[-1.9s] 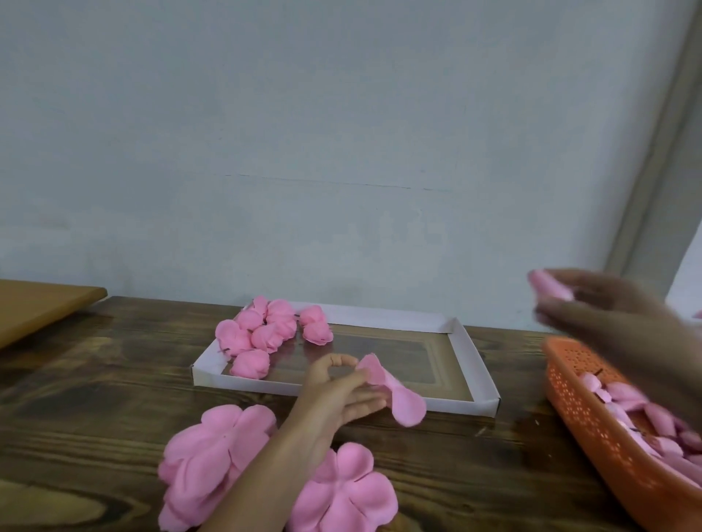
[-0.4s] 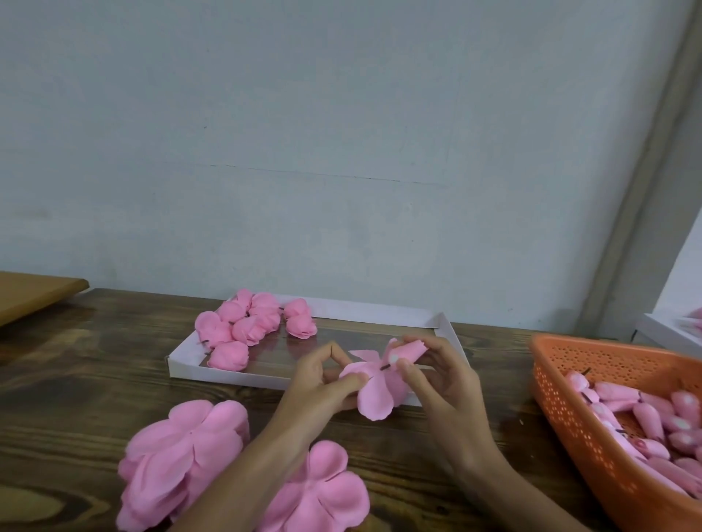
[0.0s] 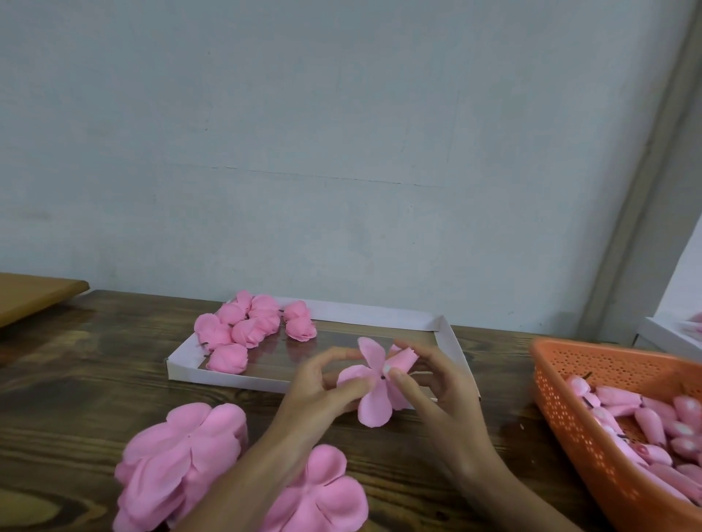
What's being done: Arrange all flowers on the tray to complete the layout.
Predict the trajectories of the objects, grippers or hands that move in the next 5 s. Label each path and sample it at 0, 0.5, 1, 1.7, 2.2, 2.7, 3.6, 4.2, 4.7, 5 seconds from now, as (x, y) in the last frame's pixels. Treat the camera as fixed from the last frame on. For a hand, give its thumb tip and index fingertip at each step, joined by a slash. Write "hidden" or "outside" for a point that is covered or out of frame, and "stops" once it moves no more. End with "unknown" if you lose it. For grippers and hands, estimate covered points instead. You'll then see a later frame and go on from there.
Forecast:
pink rosebud core: (401, 360) (394, 372) (397, 372) (389, 371) (387, 374) (396, 370) (392, 377) (391, 375) (371, 393) (358, 388)
pink five-petal layer: (375, 380) (380, 392) (385, 407) (373, 391) (384, 398) (386, 399) (386, 401) (386, 404) (374, 422) (365, 425)
left hand: (373, 378)/(372, 358) (378, 373)/(391, 356) (398, 396)/(397, 364) (358, 362)/(360, 360) (374, 363)/(381, 357) (381, 370)/(389, 363) (379, 368)/(384, 367) (377, 355)/(385, 344) (364, 349)/(402, 381) (349, 353)/(375, 397)
right hand: (392, 374)/(394, 347) (381, 386)/(396, 363) (376, 388)/(396, 369) (387, 388)/(391, 368) (381, 388)/(389, 373) (385, 387)/(384, 361) (379, 393)/(382, 371) (373, 396)/(380, 375) (357, 414)/(364, 385) (359, 405)/(386, 402)

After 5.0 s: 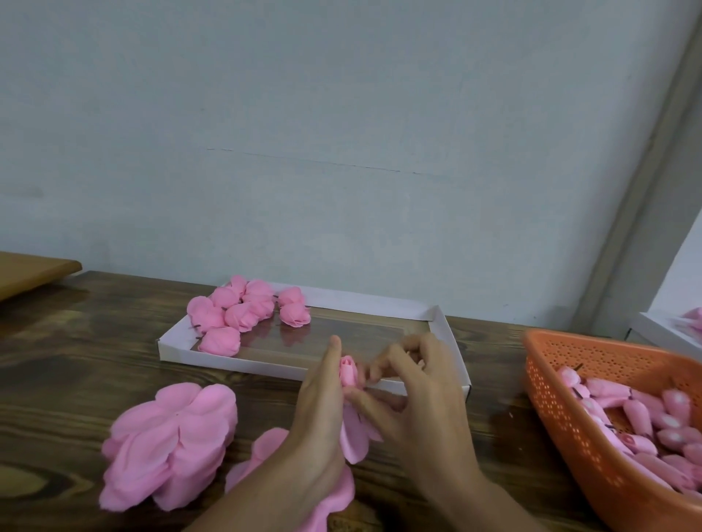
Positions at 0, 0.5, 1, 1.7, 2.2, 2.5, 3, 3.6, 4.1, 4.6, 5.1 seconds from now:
pink rosebud core: (349, 372) (332, 370) (363, 364) (370, 357) (345, 342) (353, 342) (369, 349) (358, 343) (367, 367) (328, 351) (340, 367)
pink five-petal layer: (354, 408) (336, 392) (370, 384) (380, 377) (356, 355) (358, 351) (375, 356) (358, 350) (365, 372) (332, 356) (341, 370)
left hand: (341, 337)/(365, 381) (321, 327)/(354, 370) (381, 345)/(389, 369) (383, 365)/(403, 348) (360, 336)/(382, 326) (365, 347)/(384, 332) (377, 343)/(392, 331) (363, 349)/(386, 334) (399, 373)/(388, 329) (346, 326)/(353, 351) (379, 344)/(379, 380)
right hand: (348, 388)/(376, 386) (340, 415)/(330, 412) (365, 372)/(373, 374) (372, 346)/(413, 363) (374, 360)/(384, 361) (371, 358)/(375, 360) (385, 349)/(394, 344) (369, 365)/(367, 352) (374, 369)/(367, 341) (355, 385)/(366, 355) (348, 375)/(332, 376)

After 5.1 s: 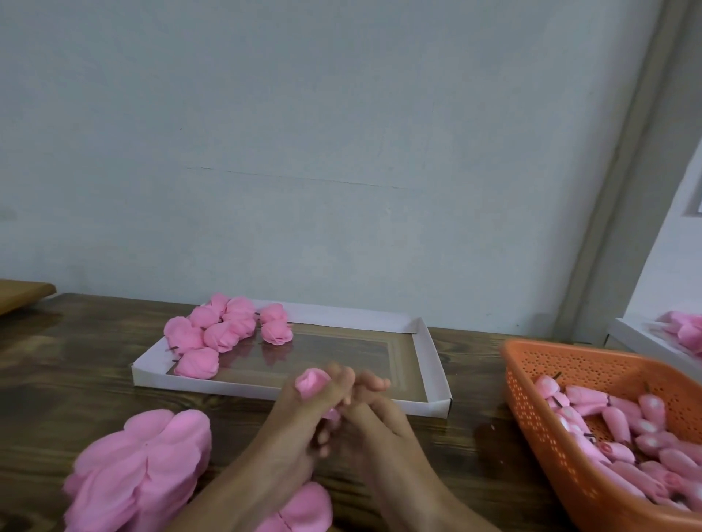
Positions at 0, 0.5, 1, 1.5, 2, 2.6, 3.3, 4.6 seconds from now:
pink rosebud core: (315, 387) (307, 390) (299, 383) (273, 369) (274, 368) (269, 366) (297, 384) (281, 376)
pink five-petal layer: (316, 390) (308, 392) (302, 388) (273, 370) (274, 370) (269, 367) (297, 385) (281, 377)
pink five-petal layer: (291, 506) (291, 506) (291, 506) (291, 506) (282, 498) (311, 469) (364, 401) (348, 399)
left hand: (351, 363)/(356, 399) (351, 359)/(331, 413) (333, 340)/(314, 396) (300, 346)/(291, 394) (303, 348)/(292, 395) (298, 345)/(289, 392) (355, 408)/(300, 406) (330, 376)/(298, 397)
right hand: (323, 396)/(307, 397) (318, 402)/(299, 414) (318, 418)/(318, 413) (291, 486)/(282, 461) (296, 469)/(307, 484) (318, 442)/(308, 441) (371, 396)/(365, 382) (351, 394)/(349, 399)

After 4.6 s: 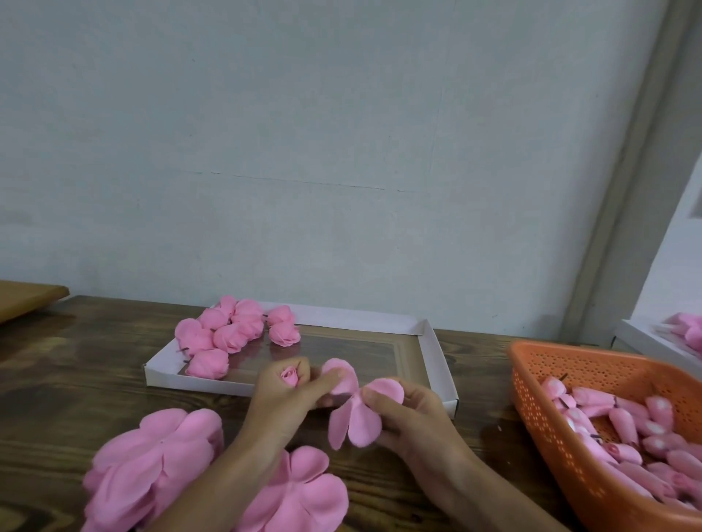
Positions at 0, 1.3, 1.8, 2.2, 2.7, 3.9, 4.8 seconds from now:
pink rosebud core: (291, 376) (315, 387) (323, 395) (335, 396) (369, 372) (364, 395) (387, 366)
pink five-petal layer: (291, 377) (318, 389) (326, 397) (336, 399) (365, 377) (362, 400) (386, 369)
pink five-petal layer: (358, 398) (344, 409) (343, 413) (342, 423) (341, 403) (350, 418) (363, 391)
left hand: (338, 376)/(307, 396) (316, 338)/(335, 349) (338, 341)/(355, 343) (342, 353)/(365, 354) (342, 385)/(359, 373) (352, 370)/(360, 372) (342, 377)/(338, 362)
right hand: (359, 395)/(357, 399) (344, 400)/(343, 408) (341, 402)/(344, 408) (334, 407)/(329, 388) (353, 400)/(356, 375) (354, 413)/(352, 391) (377, 375)/(374, 359)

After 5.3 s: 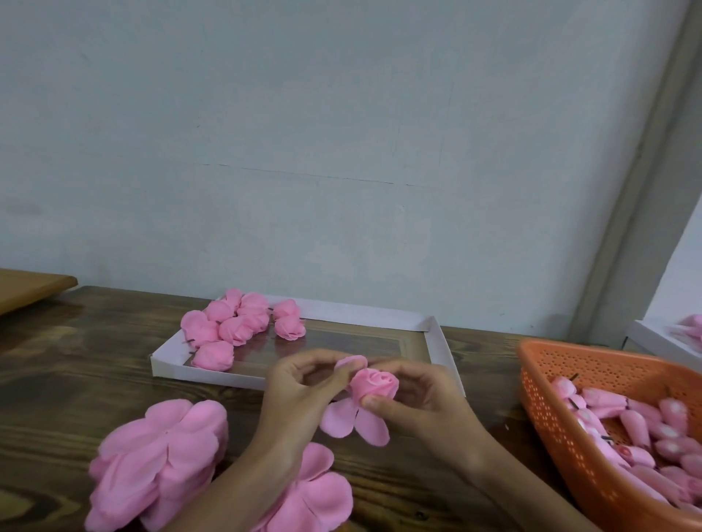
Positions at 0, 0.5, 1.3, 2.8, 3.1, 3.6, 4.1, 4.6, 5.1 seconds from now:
pink rosebud core: (374, 385) (369, 396) (395, 363) (399, 365) (387, 375) (383, 365) (376, 372) (354, 361) (336, 342)
pink five-petal layer: (372, 388) (368, 399) (391, 366) (397, 369) (385, 378) (382, 368) (375, 376) (354, 365) (337, 345)
pink five-petal layer: (356, 405) (351, 411) (368, 387) (373, 381) (367, 397) (368, 390) (368, 396) (368, 389) (355, 364)
left hand: (358, 366)/(359, 360) (349, 359)/(354, 361) (365, 370)/(361, 358) (369, 369)/(362, 367) (361, 370)/(363, 363) (345, 348)/(360, 339) (367, 374)/(362, 366) (358, 376)/(348, 371) (337, 361)/(324, 354)
right hand: (361, 397)/(355, 373) (355, 412)/(351, 385) (387, 378)/(382, 358) (385, 373)/(388, 359) (370, 391)/(373, 366) (371, 376)/(372, 361) (365, 388)/(389, 376) (362, 367)/(367, 363) (361, 380)/(373, 380)

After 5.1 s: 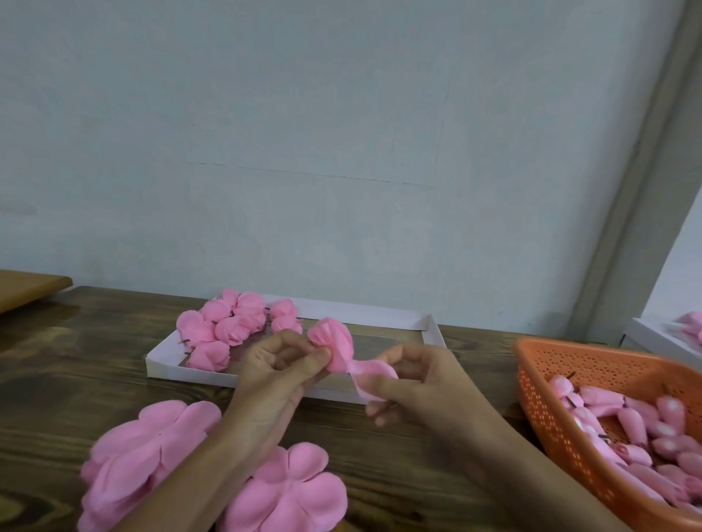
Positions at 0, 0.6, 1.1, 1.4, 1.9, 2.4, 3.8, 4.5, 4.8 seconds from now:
pink rosebud core: (330, 341) (340, 332) (352, 334) (356, 332) (361, 349) stops
pink five-petal layer: (331, 344) (341, 335) (352, 337) (356, 335) (362, 351) stops
pink five-petal layer: (350, 363) (360, 346) (362, 343) (368, 337) (372, 342) (374, 345) (369, 352) stops
left hand: (331, 361)/(318, 353) (354, 348)/(330, 348) (365, 351)/(332, 355) (368, 350)/(341, 306) (372, 361)/(358, 337) (374, 362)/(359, 340) (369, 371)/(354, 344) (375, 369)/(358, 344) (376, 363)/(356, 339)
right hand: (356, 380)/(369, 379) (377, 358)/(385, 344) (369, 358)/(387, 337) (377, 340)/(375, 332) (397, 338)/(381, 321) (388, 339)/(386, 320) (386, 348)/(377, 342) (386, 346)/(376, 335) (381, 347)/(382, 325)

